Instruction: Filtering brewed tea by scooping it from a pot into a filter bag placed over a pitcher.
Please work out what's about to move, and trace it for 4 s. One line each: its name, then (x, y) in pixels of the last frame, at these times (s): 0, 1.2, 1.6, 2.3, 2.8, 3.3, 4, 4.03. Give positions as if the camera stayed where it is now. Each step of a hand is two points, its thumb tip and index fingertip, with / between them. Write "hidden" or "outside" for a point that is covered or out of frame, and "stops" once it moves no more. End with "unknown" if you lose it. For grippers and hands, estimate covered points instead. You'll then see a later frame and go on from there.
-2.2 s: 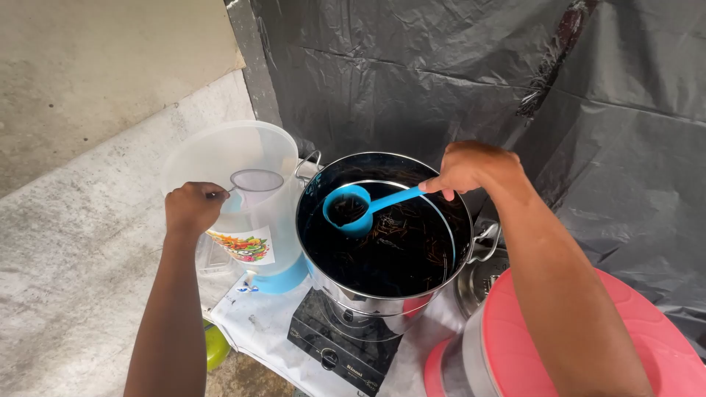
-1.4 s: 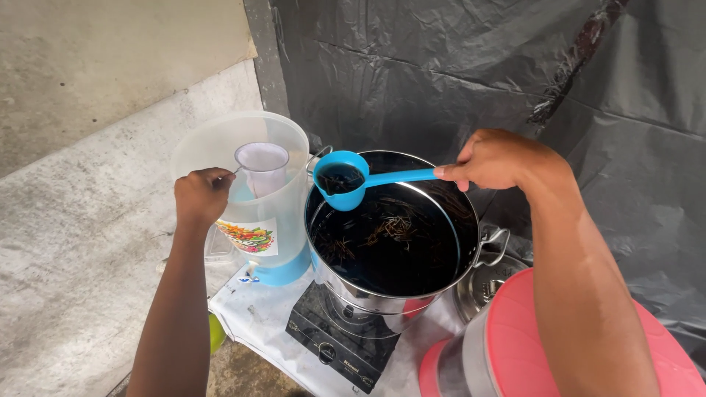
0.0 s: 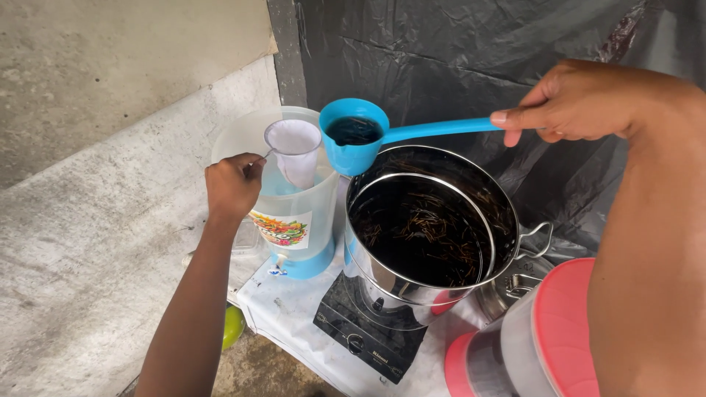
blue plastic ladle: (377, 136) (311, 109) (309, 116) (308, 127) (308, 122) (310, 126) (309, 116) (310, 116)
white cloth filter bag with wire handle: (293, 148) (277, 157) (286, 163) (273, 160) (290, 164) (290, 166) (289, 159) (289, 159)
left hand: (254, 165)/(265, 166) (241, 174)/(248, 174) (251, 174)/(253, 175) (244, 173)/(243, 179) (258, 169)/(257, 173) stops
right hand: (492, 119)/(507, 152) (374, 121)/(386, 137) (363, 126)/(382, 132) (361, 132)/(384, 131) (360, 131)/(383, 127) (365, 136)/(385, 135) (367, 129)/(385, 132) (367, 129)/(385, 132)

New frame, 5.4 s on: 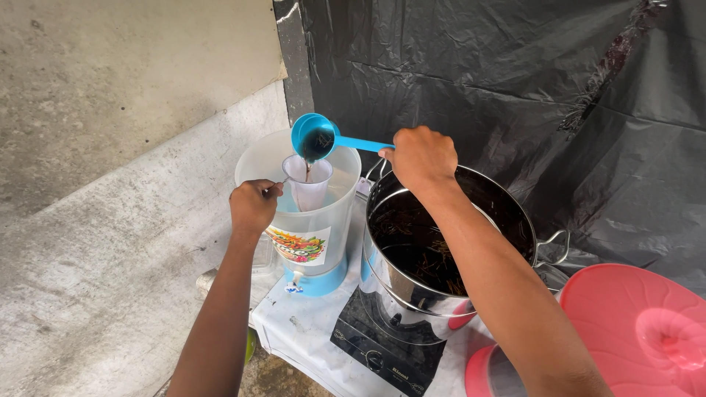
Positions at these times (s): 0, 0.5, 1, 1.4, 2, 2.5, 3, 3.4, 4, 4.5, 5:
blue plastic ladle: (331, 139) (330, 140) (328, 139) (329, 139) (327, 139) (325, 132) (317, 128) (324, 131) (328, 116) (368, 119) (400, 126)
right hand: (388, 154)/(403, 154) (389, 155)/(402, 152) (387, 156)/(400, 152) (388, 156)/(400, 151) (390, 159)/(401, 153) (392, 156)/(402, 151) (388, 160)/(395, 149) (394, 162)/(401, 153) (402, 153)/(410, 147) (459, 142)/(467, 134) (495, 149)/(498, 158)

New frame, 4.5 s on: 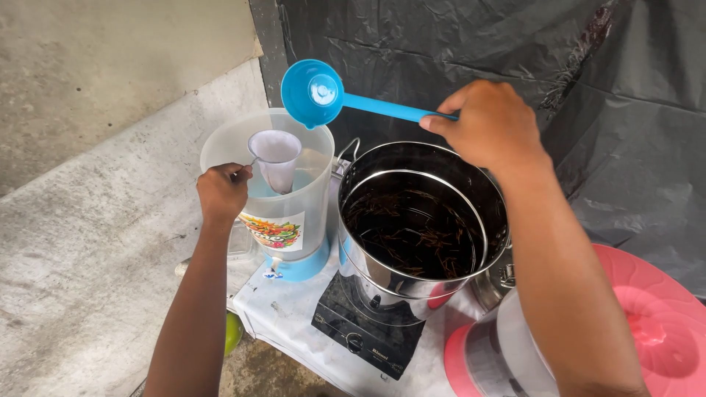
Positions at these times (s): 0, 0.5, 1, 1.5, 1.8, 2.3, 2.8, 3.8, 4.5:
blue plastic ladle: (334, 97) (368, 104) (414, 139) (413, 220) (412, 244) (390, 230) (423, 203) (454, 249) (407, 250)
right hand: (429, 121)/(438, 113) (465, 128)/(470, 137) (525, 141)/(527, 166) (495, 200)/(493, 200) (476, 216)/(472, 204) (442, 204)/(426, 199) (496, 206)/(450, 192) (489, 217)/(477, 229) (433, 229)/(421, 228)

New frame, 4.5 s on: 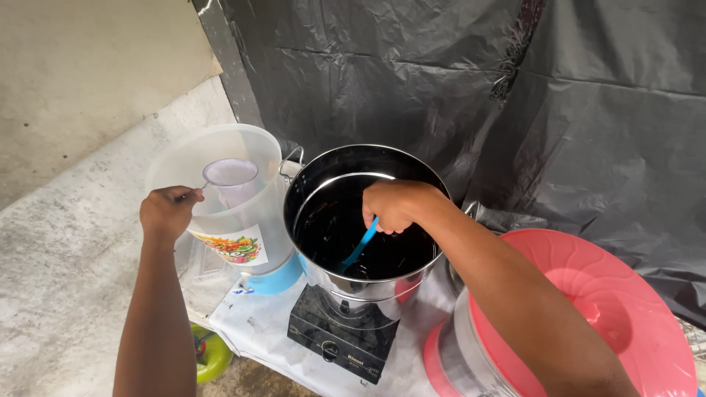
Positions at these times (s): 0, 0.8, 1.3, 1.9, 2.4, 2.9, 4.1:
blue plastic ladle: (359, 251) (362, 213) (397, 224) (392, 250) (362, 251) (356, 229) (398, 251)
right hand: (382, 227)/(371, 228) (409, 203)/(394, 204) (410, 211)/(401, 212) (400, 222)/(394, 231) (374, 229)/(368, 236) (381, 213)/(371, 213) (394, 247)/(396, 234)

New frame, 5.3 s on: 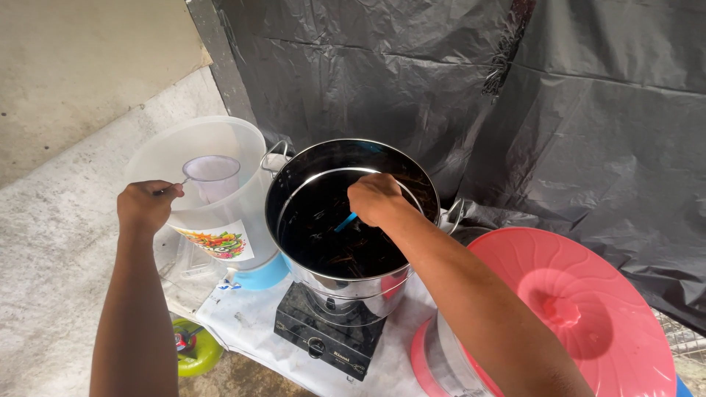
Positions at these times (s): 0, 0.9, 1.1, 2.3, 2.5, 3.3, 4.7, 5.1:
blue plastic ladle: (344, 224) (370, 247) (377, 253) (342, 231) (350, 223) (382, 245) (352, 212) (366, 215)
right hand: (381, 207)/(372, 216) (385, 226)/(381, 228) (386, 230)/(378, 234) (371, 218)/(365, 226) (373, 212)/(371, 223) (364, 243)/(380, 222) (373, 204)/(377, 202) (390, 203)/(385, 202)

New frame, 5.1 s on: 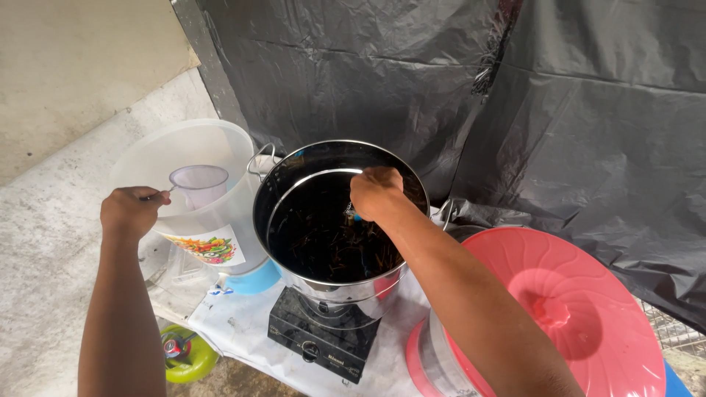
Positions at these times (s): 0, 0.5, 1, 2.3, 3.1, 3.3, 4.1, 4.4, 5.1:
blue plastic ladle: (356, 217) (372, 234) (358, 252) hidden hidden (363, 242) (315, 220) (321, 212) (335, 212)
white cloth filter bag with wire handle: (200, 184) (200, 184) (199, 182) (179, 159) (187, 166) stops
left hand: (165, 193)/(169, 201) (165, 194)/(169, 202) (165, 193)/(168, 202) (145, 171)/(155, 202) (152, 185)/(159, 210) (151, 187)/(159, 212) (155, 189)/(154, 200) (154, 191)/(154, 206) (152, 191)/(159, 213)
right hand: (380, 204)/(375, 203) (381, 222)/(375, 225) (362, 241)/(371, 232) (372, 208)/(358, 212) (386, 219)/(380, 220) (376, 215)/(372, 222) (361, 194)/(357, 196) (371, 186)/(361, 195) (414, 169)/(394, 176)

